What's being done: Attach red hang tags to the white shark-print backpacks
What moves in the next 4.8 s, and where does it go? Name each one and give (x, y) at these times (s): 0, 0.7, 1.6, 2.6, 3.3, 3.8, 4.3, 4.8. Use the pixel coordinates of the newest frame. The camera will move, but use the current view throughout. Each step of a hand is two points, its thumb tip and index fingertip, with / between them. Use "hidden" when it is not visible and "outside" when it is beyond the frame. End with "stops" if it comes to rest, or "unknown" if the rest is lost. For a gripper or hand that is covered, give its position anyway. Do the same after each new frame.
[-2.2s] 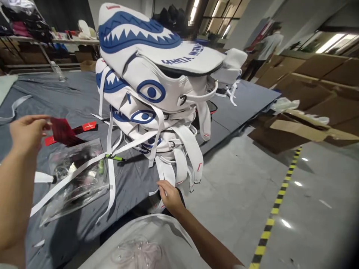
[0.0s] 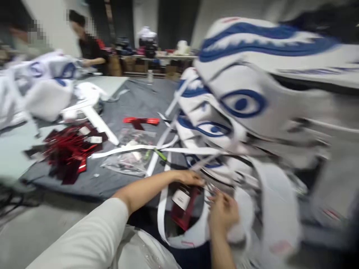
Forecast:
red hang tag: (183, 206) (178, 198) (180, 198) (178, 197) (177, 198) (177, 197) (177, 196) (180, 200)
left hand: (204, 187)/(201, 185) (192, 180)/(193, 181) (194, 182)/(196, 184) (192, 183)/(191, 185) (191, 182)/(192, 186) (190, 181)/(191, 184) (192, 183)/(192, 185) (193, 185)/(193, 185)
right hand: (216, 189)/(216, 188) (198, 180)/(198, 182) (200, 185)/(199, 188) (198, 186)/(198, 189) stops

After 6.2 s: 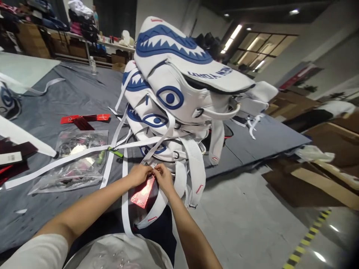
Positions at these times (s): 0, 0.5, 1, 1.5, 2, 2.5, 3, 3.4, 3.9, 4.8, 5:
red hang tag: (82, 124) (82, 124) (82, 124) (82, 124) (82, 124) (82, 124) (92, 121) (107, 104) (123, 128) (160, 179) (159, 178)
left hand: (151, 173)/(151, 173) (150, 172)/(150, 172) (150, 172)/(151, 172) (151, 173)/(151, 173) (152, 173)/(153, 172) (104, 125)/(106, 126) (93, 117)/(95, 120) (100, 101)/(97, 99) (151, 185)/(146, 172) (155, 165)/(162, 161) (159, 162)/(166, 159)
right hand: (154, 170)/(155, 170) (154, 171)/(155, 170) (154, 170)/(155, 170) (154, 171)/(156, 170) (154, 171)/(158, 171) (164, 175)/(165, 174) unknown

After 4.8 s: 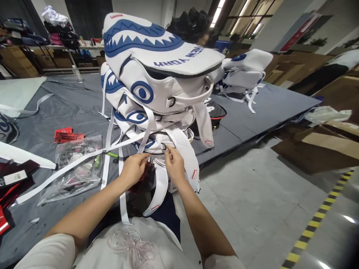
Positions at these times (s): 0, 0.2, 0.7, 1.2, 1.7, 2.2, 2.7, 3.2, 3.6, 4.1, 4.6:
red hang tag: (148, 172) (148, 171) (149, 173) (149, 165) (152, 161) (154, 161) (155, 160) hidden hidden hidden hidden
left hand: (145, 160)/(151, 155) (149, 156)/(155, 152) (157, 164)/(161, 148) (153, 153)/(159, 152) (159, 151)/(160, 151) (158, 155)/(161, 156) (158, 156)/(160, 156) (157, 156)/(156, 155) (158, 156)/(156, 157) (155, 156)/(157, 157) (156, 158)/(159, 157)
right hand: (167, 152)/(164, 145) (167, 152)/(163, 146) (177, 147)/(178, 149) (167, 149)/(166, 151) (165, 151)/(163, 150) (163, 155)/(160, 158) (163, 157)/(161, 160) (162, 157)/(160, 160) (163, 156)/(161, 160) (163, 158)/(161, 153) (163, 158)/(165, 154)

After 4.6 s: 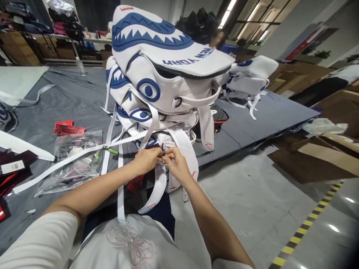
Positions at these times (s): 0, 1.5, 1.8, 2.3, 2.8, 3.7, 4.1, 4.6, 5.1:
red hang tag: (71, 130) (71, 130) (71, 130) (71, 130) (71, 130) (71, 129) (87, 107) (140, 141) (153, 144)
left hand: (157, 156)/(159, 156) (158, 158)/(161, 158) (159, 157)/(162, 157) (160, 158)/(162, 158) (159, 157)/(161, 155) (59, 131)/(59, 130) (73, 106)/(76, 106) (148, 156)/(154, 158) (160, 136)/(161, 138)
right hand: (164, 157)/(166, 154) (160, 156)/(165, 153) (160, 155)/(166, 152) (160, 154)/(166, 152) (158, 154)/(165, 152) (163, 158)/(164, 155) (161, 160)/(157, 158) (145, 151)/(138, 145) (162, 140)/(159, 135)

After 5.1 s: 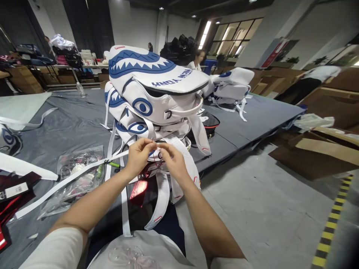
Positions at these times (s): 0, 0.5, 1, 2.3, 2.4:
red hang tag: (151, 154) (147, 148) (150, 148) (148, 152) (147, 151)
left hand: (157, 145)/(158, 147) (149, 134)/(153, 130) (149, 129)/(153, 129) (151, 141)/(151, 134) (150, 138)/(151, 134)
right hand: (159, 149)/(156, 145) (161, 128)/(161, 123) (161, 130)/(160, 125) (166, 125)/(171, 126) (163, 125)/(167, 126)

